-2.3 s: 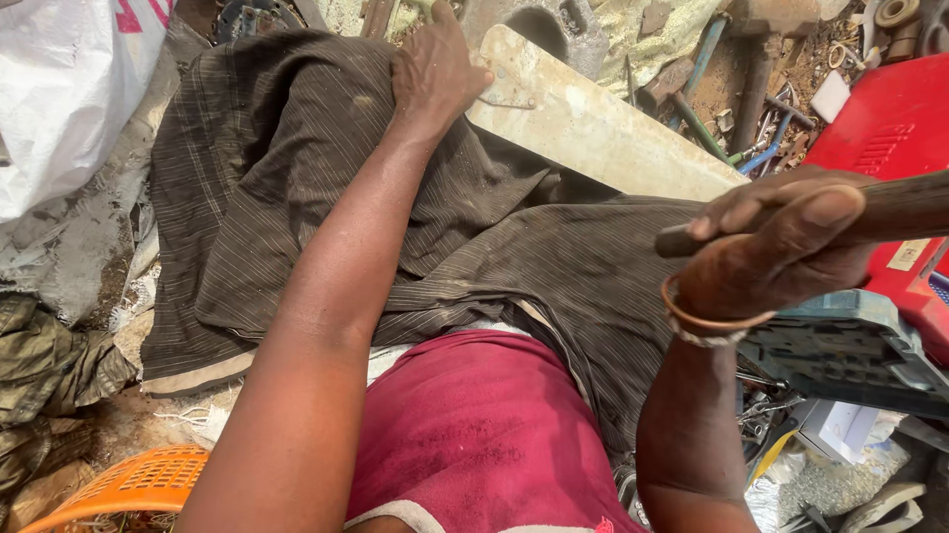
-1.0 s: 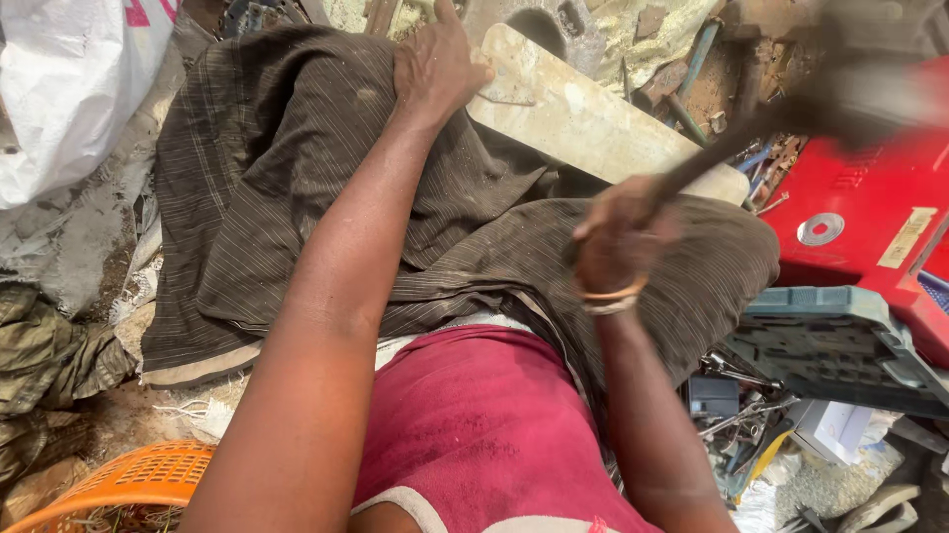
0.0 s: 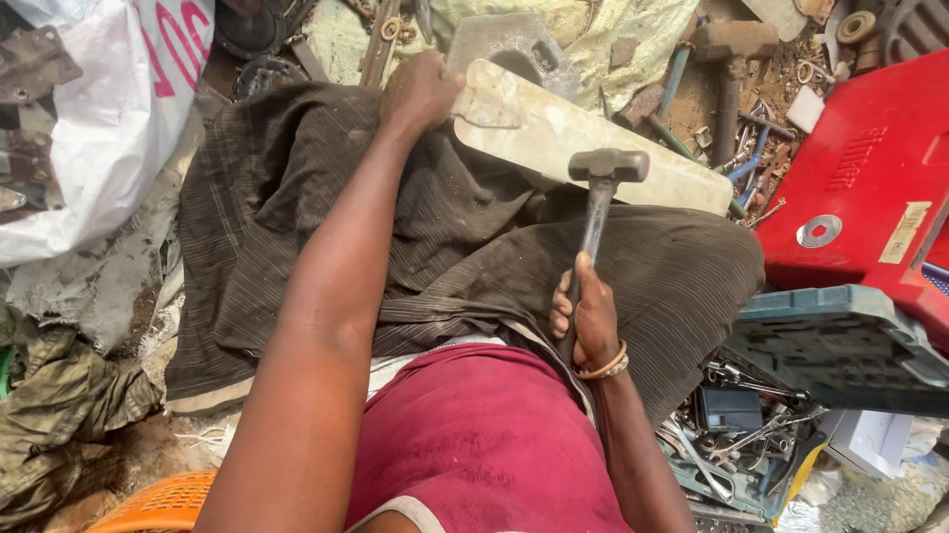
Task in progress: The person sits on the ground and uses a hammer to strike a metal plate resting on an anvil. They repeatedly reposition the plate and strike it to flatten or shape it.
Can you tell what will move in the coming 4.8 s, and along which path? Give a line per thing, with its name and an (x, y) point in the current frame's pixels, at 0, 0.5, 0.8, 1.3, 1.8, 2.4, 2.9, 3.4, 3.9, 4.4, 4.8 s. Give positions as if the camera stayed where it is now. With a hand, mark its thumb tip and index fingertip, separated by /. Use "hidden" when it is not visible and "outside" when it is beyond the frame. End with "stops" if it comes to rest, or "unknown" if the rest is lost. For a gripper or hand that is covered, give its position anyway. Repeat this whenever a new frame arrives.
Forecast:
steel hammer: (595, 230) (576, 226) (565, 240) (549, 248) (532, 256) stops
cream metal fan blade: (586, 141) (584, 78) (648, 126) (671, 183) (652, 178) (655, 73) (563, 14) (565, 1) outside (553, 9) outside
small cream blade bracket: (482, 107) (464, 75) (530, 146) (570, 261) (525, 253) (587, 140) (520, 101) (524, 100) (523, 103) stops
left hand: (460, 79)/(441, 77) (422, 49)/(419, 63) (493, 135)/(490, 143) (540, 273)/(530, 277) (390, 378)/(383, 358) (300, 361)/(260, 372) outside outside outside outside outside
right hand: (587, 250)/(565, 283) (571, 240)/(554, 268) (544, 246)/(541, 251) (635, 267)/(606, 237) (562, 265)/(572, 242) (631, 141)/(646, 114) (562, 87)/(577, 56) (478, 139)/(538, 70) (553, 65)/(571, 14) (496, 109)/(546, 61) (525, 158)/(570, 137)

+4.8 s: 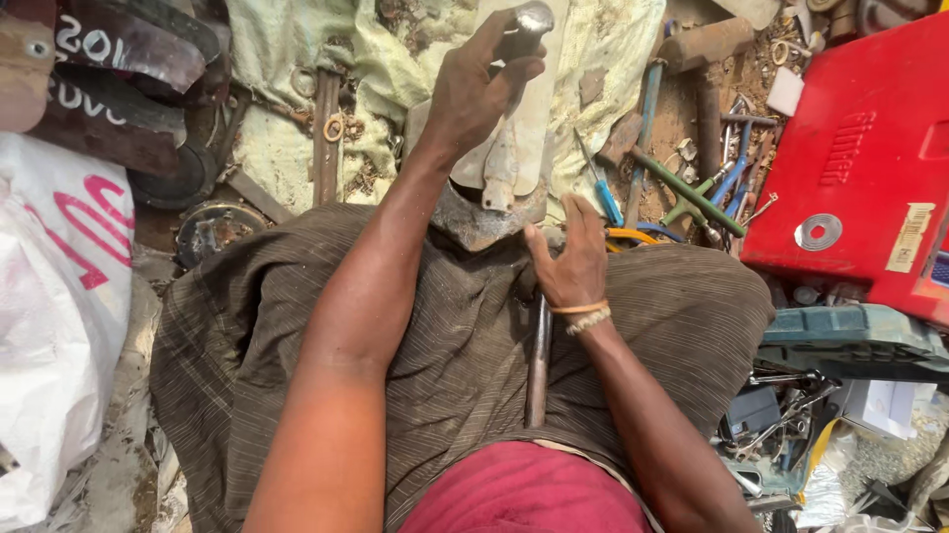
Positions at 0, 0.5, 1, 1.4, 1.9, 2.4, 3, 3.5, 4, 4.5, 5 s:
steel hammer: (541, 333) (557, 315) (573, 319) (943, 198) (907, 246) (895, 259) (622, 294) (594, 237) (577, 281) (567, 320) (567, 320)
cream metal fan blade: (519, 104) (519, 104) (519, 104) (519, 104) (519, 104) (519, 104) (519, 104) (519, 104) (519, 104) (561, 60) (542, 56)
steel chisel: (517, 44) (534, 65) (545, 80) (549, 96) (546, 105) (546, 79) (519, 71) (548, 98) (502, 52) (478, 60) (491, 59)
small cream blade bracket: (501, 175) (501, 175) (501, 175) (501, 175) (501, 175) (501, 175) (501, 175) (501, 175) (501, 175) (533, 130) (500, 120)
left hand: (538, 70)/(532, 31) (548, 85)/(551, 47) (553, 104)/(557, 82) (549, 111)/(559, 95) (546, 115)/(559, 98) (547, 113)/(546, 87) (534, 77)/(523, 55) (559, 109)/(537, 88) (490, 26)/(473, 30) (470, 17)/(455, 26) (500, 33)/(490, 40)
right hand: (516, 231)/(559, 195) (543, 286)/(552, 264) (562, 269)/(554, 270) (744, 237)/(751, 232) (803, 233)/(797, 226) (868, 251)/(841, 260) (618, 266)/(608, 289) (573, 222)/(572, 243) (559, 258)/(560, 261) (508, 167)/(520, 144) (481, 166)/(491, 134)

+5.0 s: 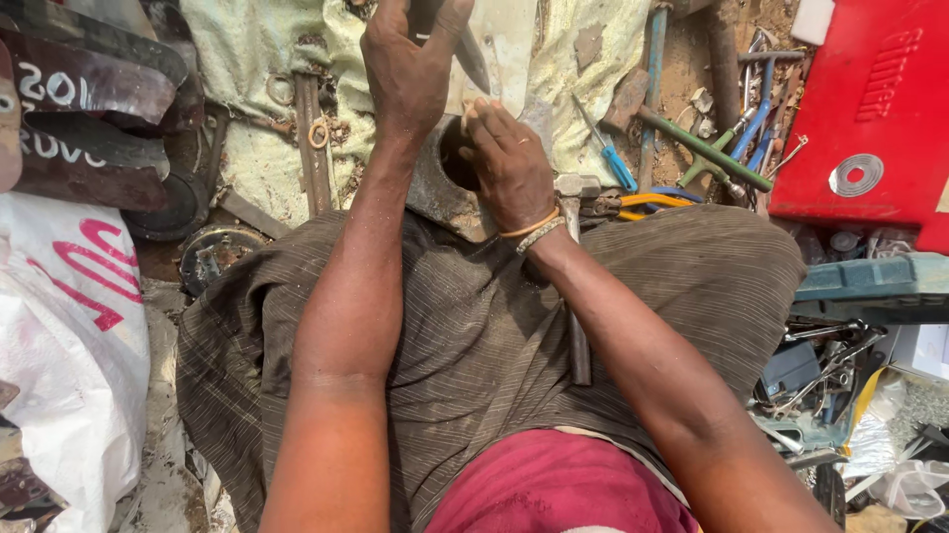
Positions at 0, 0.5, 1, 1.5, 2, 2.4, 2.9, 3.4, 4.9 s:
steel hammer: (575, 296) (575, 296) (566, 279) (566, 273) (931, 246) (773, 129) (650, 196) (652, 204) (601, 252)
cream metal fan blade: (501, 37) (507, 33) (462, 7) stops
steel chisel: (457, 37) (477, 26) (492, 32) (503, 43) (526, 64) (514, 60) (488, 53) (506, 58) (437, 6)
small cream blade bracket: (482, 98) (470, 117) (447, 157) stops
left hand: (467, 4)/(458, 12) (501, 28)/(490, 10) (516, 51)/(502, 44) (525, 69)/(513, 59) (528, 88)/(530, 65) (525, 76)/(532, 56) (502, 41)/(505, 29) (524, 59)/(512, 44) (474, 24)/(460, 10)
right hand: (468, 150)/(474, 115) (476, 150)/(476, 128) (546, 259)/(579, 221) (560, 228)/(544, 223) (820, 222)/(837, 214) (690, 187)/(699, 183) (611, 204)/(626, 209) (614, 216)/(622, 223) (578, 264)/(581, 269)

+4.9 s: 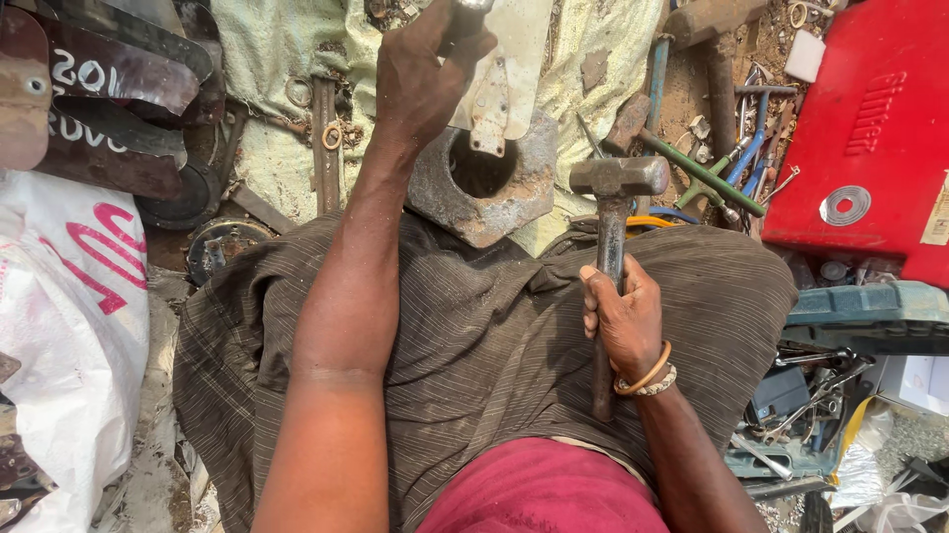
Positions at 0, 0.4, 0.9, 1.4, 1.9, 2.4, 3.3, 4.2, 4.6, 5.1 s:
steel hammer: (611, 259) (613, 262) (626, 248) (612, 143) (796, 120) (680, 236) (639, 212) (577, 234) (571, 281) (557, 294)
steel chisel: (463, 24) (490, 32) (519, 54) (538, 77) (534, 63) (461, 21) (467, 67) (523, 82) outside (323, 63)
small cream blade bracket: (491, 113) (491, 113) (491, 113) (491, 113) (491, 113) (491, 113) (491, 113) (491, 113) (491, 113) (525, 170)
left hand: (497, 41)/(484, 28) (514, 50)/(503, 46) (527, 77)/(526, 61) (531, 95)/(536, 73) (534, 94)/(540, 72) (471, 14)/outside (489, 53)/(482, 36) (552, 91)/(532, 82) outside/(323, 5) (346, 86)/(324, 74)
right hand: (588, 273)/(590, 277) (588, 274)/(589, 278) (605, 259)/(609, 266) (569, 169)/(583, 166) (617, 174)/(638, 153) (630, 258)/(648, 266) (589, 228)/(608, 228) (563, 245)/(569, 252) (554, 259)/(579, 228) (571, 139)/(567, 131)

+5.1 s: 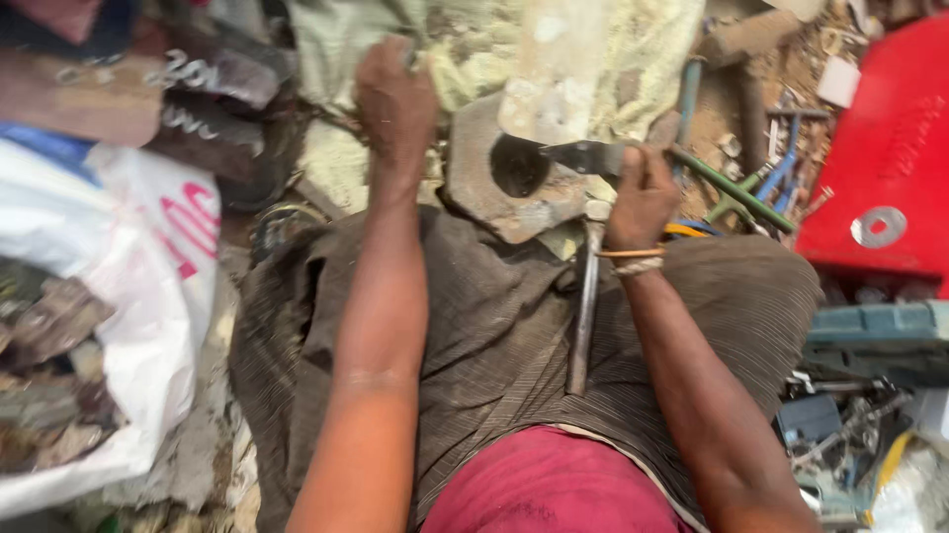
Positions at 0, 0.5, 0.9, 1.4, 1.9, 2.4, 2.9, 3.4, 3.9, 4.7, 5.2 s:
cream metal fan blade: (556, 52) (556, 52) (556, 52) (669, 21) hidden hidden hidden hidden hidden hidden hidden
steel chisel: (406, 59) (477, 48) (399, 58) (399, 58) (399, 58) (399, 58) (399, 58) (399, 58) (399, 58) (399, 58) hidden
small cream blade bracket: (586, 155) (154, 249) outside outside outside outside outside outside outside outside hidden
rusty tan fan blade: hidden hidden hidden hidden hidden hidden hidden hidden outside (540, 95) (426, 44)
left hand: (427, 77)/(410, 63) (483, 89)/(473, 92) (544, 100)/(494, 77) (538, 113)/(520, 95) outside (621, 36)/(599, 19) unknown
right hand: (625, 151)/(622, 144) (580, 209)/(576, 185) (627, 269)/(620, 256) (612, 274)/(602, 263) (612, 276)/(602, 266) (763, 173)/(757, 165) (676, 143)/(667, 144) (705, 138)/(700, 136) (668, 163)/(706, 128) (605, 250)/(609, 237) (632, 174)/(632, 170)

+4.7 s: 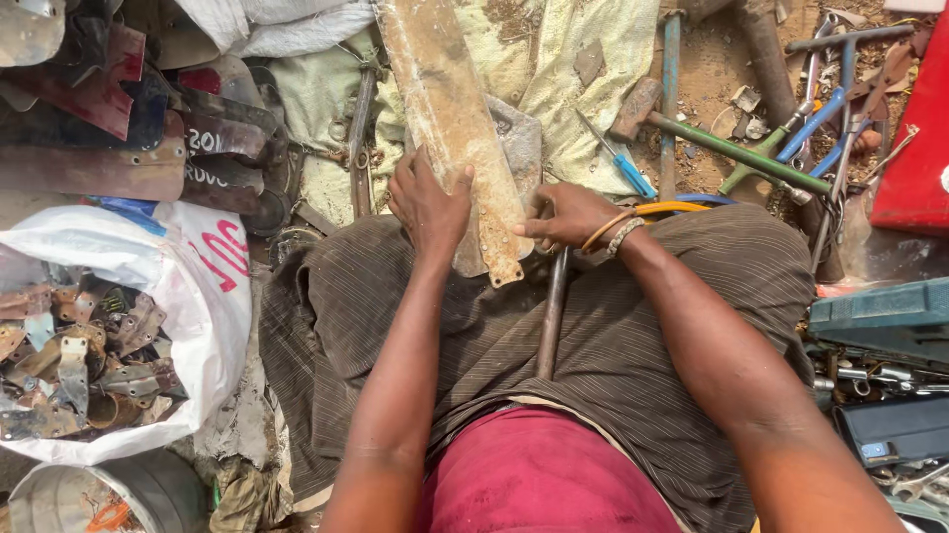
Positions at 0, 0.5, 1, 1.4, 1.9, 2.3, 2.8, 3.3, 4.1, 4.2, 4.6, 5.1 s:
rusty tan fan blade: (449, 118) (336, 120) (374, 132) stops
left hand: (463, 171)/(416, 150) (305, 137)/(297, 122) (303, 118)/(299, 115) (304, 113)/(299, 110) (327, 120)/(331, 116) (410, 199)/(423, 231) (440, 198)/(437, 233) (440, 196)/(437, 229) (440, 183)/(449, 214) (442, 181)/(453, 213) (437, 179)/(459, 200) (441, 180)/(454, 213)
right hand: (514, 235)/(533, 220) (513, 160)/(523, 155) (522, 24)/(523, 23) (544, 20)/(537, 13) (536, 77)/(554, 57) (502, 149)/(510, 148) (484, 116)/(478, 119) (488, 111)/(493, 120) (489, 113)/(485, 114) (487, 111)/(486, 116) (487, 135)/(485, 130) (495, 121)/(494, 121)

